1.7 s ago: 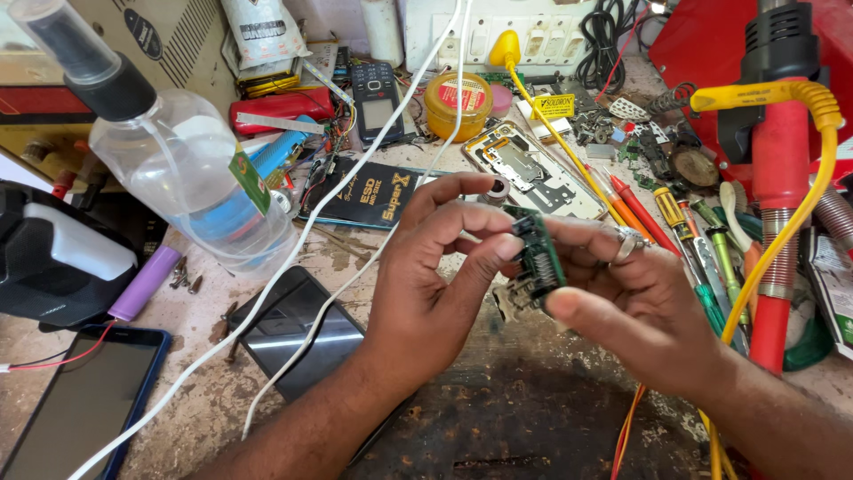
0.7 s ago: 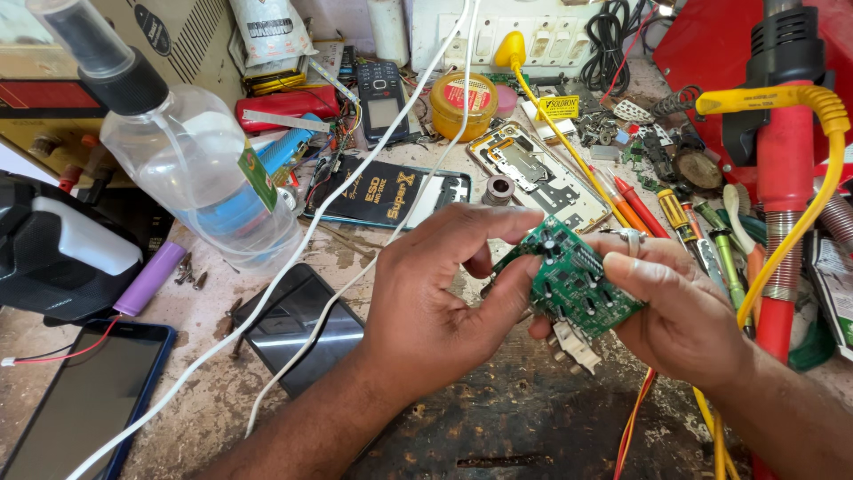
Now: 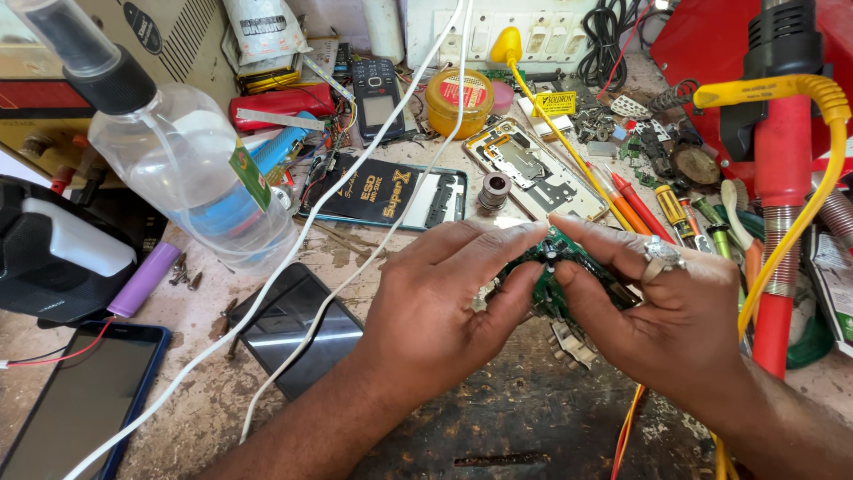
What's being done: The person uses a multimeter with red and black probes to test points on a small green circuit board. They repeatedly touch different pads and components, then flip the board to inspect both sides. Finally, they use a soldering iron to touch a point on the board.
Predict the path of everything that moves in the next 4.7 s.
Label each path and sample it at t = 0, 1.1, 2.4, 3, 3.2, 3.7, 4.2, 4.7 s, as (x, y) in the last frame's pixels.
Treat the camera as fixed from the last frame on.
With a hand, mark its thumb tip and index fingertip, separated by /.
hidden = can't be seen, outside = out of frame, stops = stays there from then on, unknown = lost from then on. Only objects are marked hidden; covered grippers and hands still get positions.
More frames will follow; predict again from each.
green circuit board: (566, 273) (551, 281) (546, 250) (555, 252) (558, 251) (556, 250) (578, 260) (578, 259)
left hand: (531, 275)/(540, 223) (531, 286)/(537, 234) (507, 246)/(506, 173) (499, 249)/(510, 169) (511, 250)/(522, 183) (498, 252)/(517, 187) (519, 258)/(543, 198) (520, 263)/(543, 204)
right hand: (566, 267)/(566, 220) (563, 270)/(561, 221) (652, 233)/(583, 225) (635, 221)/(559, 201) (629, 218)/(557, 200) (640, 218)/(567, 202) (623, 220)/(573, 222) (623, 220)/(572, 227)

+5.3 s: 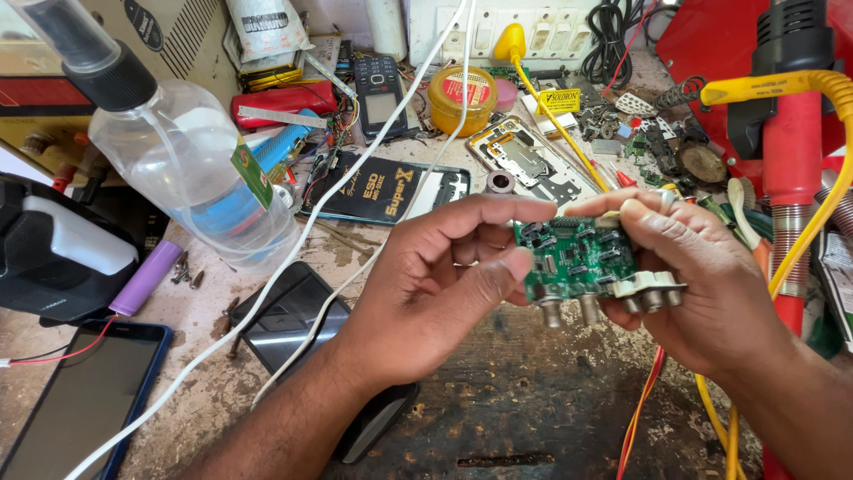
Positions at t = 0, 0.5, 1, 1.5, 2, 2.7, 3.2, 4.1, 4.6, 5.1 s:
green circuit board: (580, 261) (585, 265) (575, 270) (568, 273) (552, 251) (546, 236) (524, 258) (503, 278) (506, 287) (506, 287)
orange test probe: (630, 206) (630, 206) (630, 206) (630, 206) (630, 206) (630, 206) (630, 206) (630, 206) (625, 211) (565, 293)
red test probe: (625, 180) (625, 180) (625, 180) (625, 180) (625, 180) (625, 180) (625, 180) (625, 180) (640, 208) (607, 318)
left hand: (521, 264)/(546, 213) (520, 262)/(537, 220) (520, 253)/(525, 232) (510, 256)/(526, 234) (504, 245)/(509, 195) (516, 274)/(510, 165) (499, 267)/(511, 225) (489, 348)/(478, 263) (472, 229)/(474, 217) (552, 293)/(572, 225)
right hand: (634, 205)/(582, 217) (644, 201)/(583, 210) (656, 225)/(582, 216) (663, 242)/(592, 212) (625, 236)/(578, 206) (604, 246)/(580, 250) (564, 279)/(555, 249) (661, 199)/(653, 176) (627, 222)/(650, 180) (585, 290)/(606, 278)

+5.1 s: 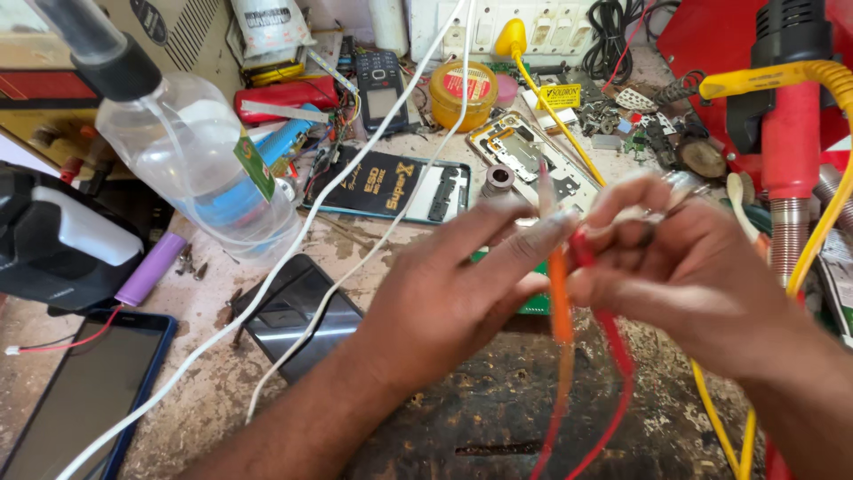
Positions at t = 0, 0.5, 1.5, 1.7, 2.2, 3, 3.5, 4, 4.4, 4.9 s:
green circuit board: (532, 299) (532, 299) (513, 284) (513, 284) (513, 284) (510, 283) (506, 286) (506, 288) (506, 286) (498, 290)
orange test probe: (557, 277) (423, 213) (457, 293) (454, 290) (454, 290) (454, 281) (451, 272) (454, 271) (454, 272) (429, 269)
red test probe: (600, 304) (632, 239) (605, 317) (601, 314) (601, 315) (597, 318) (586, 323) (587, 317) (587, 317) (584, 325)
left hand: (550, 286)/(571, 218) (467, 211)/(469, 201) (493, 294)/(496, 268) (494, 293)/(498, 269) (494, 292)/(499, 269) (496, 284)/(501, 261) (486, 284)/(494, 262) (488, 283)/(495, 264) (489, 282)/(496, 263) (474, 283)/(475, 266)
right hand: (584, 284)/(606, 272) (651, 214)/(640, 161) (555, 317)/(556, 278) (558, 318)/(543, 274) (553, 319)/(541, 271) (545, 314)/(545, 283) (544, 317)/(545, 290) (546, 315)/(542, 285) (547, 312)/(541, 284) (539, 317)/(541, 293)

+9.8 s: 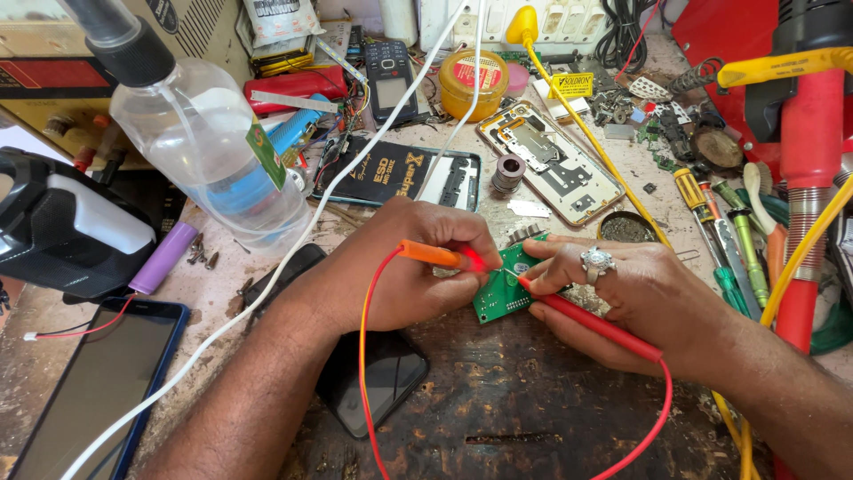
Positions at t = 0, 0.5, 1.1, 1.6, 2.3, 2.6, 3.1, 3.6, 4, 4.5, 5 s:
orange test probe: (443, 257) (443, 257) (441, 254) (441, 255) (439, 249) (413, 237) (436, 276) (437, 273) (437, 271) stops
red test probe: (592, 320) (597, 316) (597, 315) (595, 314) (601, 319) (606, 330) (602, 341) (596, 336) (592, 334) stops
left hand: (477, 283)/(482, 266) (479, 282)/(486, 266) (483, 280)/(485, 264) (480, 282)/(485, 267) (482, 280)/(484, 261) (468, 265)/(471, 248) (468, 312)/(476, 293) (465, 307)/(476, 292) (464, 303)/(469, 289) (471, 299)/(480, 288) (469, 299)/(475, 288)
right hand: (543, 315)/(547, 289) (545, 314)/(550, 289) (545, 312)/(549, 287) (544, 313)/(549, 285) (547, 313)/(552, 288) (548, 318)/(556, 300) (552, 340)/(552, 319) (545, 338)/(546, 316) (541, 335)/(543, 312) (546, 338)/(548, 316) (537, 338)/(543, 315)

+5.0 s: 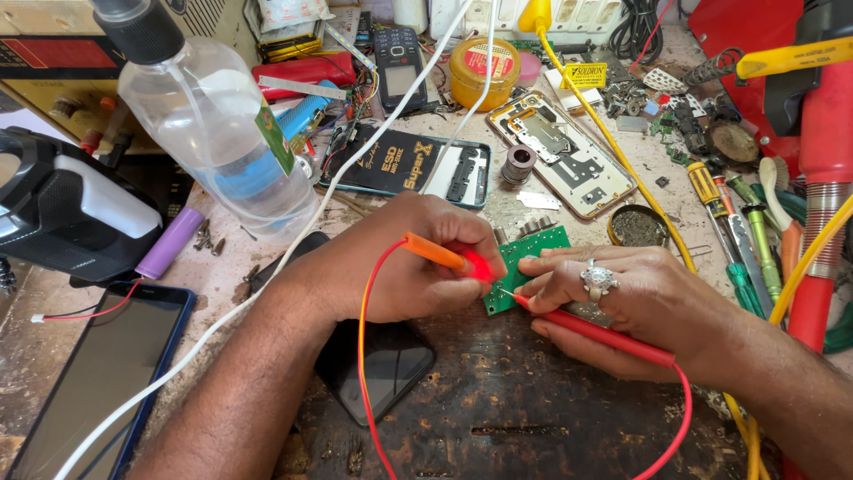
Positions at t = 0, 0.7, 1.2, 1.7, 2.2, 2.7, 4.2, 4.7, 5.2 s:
green circuit board: (521, 269) (522, 268) (522, 267) (521, 267) (519, 268) (521, 268) (518, 274) (518, 247) (520, 224)
orange test probe: (446, 257) (444, 253) (439, 248) (444, 250) (439, 250) (442, 249) (442, 256) (423, 222) (410, 190)
red test probe: (596, 331) (592, 329) (592, 329) (592, 329) (597, 327) (597, 327) (605, 306) (599, 274) (604, 248)
left hand: (475, 291)/(481, 280) (479, 287)/(485, 280) (478, 286)/(482, 274) (476, 288)/(477, 277) (473, 290)/(479, 280) (474, 289)/(474, 283) (476, 300)/(486, 286) (478, 257)/(480, 251) (485, 208)/(486, 207)
right hand: (543, 332)/(549, 309) (542, 332)/(548, 309) (542, 333)/(548, 308) (540, 333)/(546, 308) (547, 328)/(544, 301) (545, 328)/(545, 302) (551, 312)/(535, 284) (552, 277)/(538, 246) (568, 247)/(549, 220)

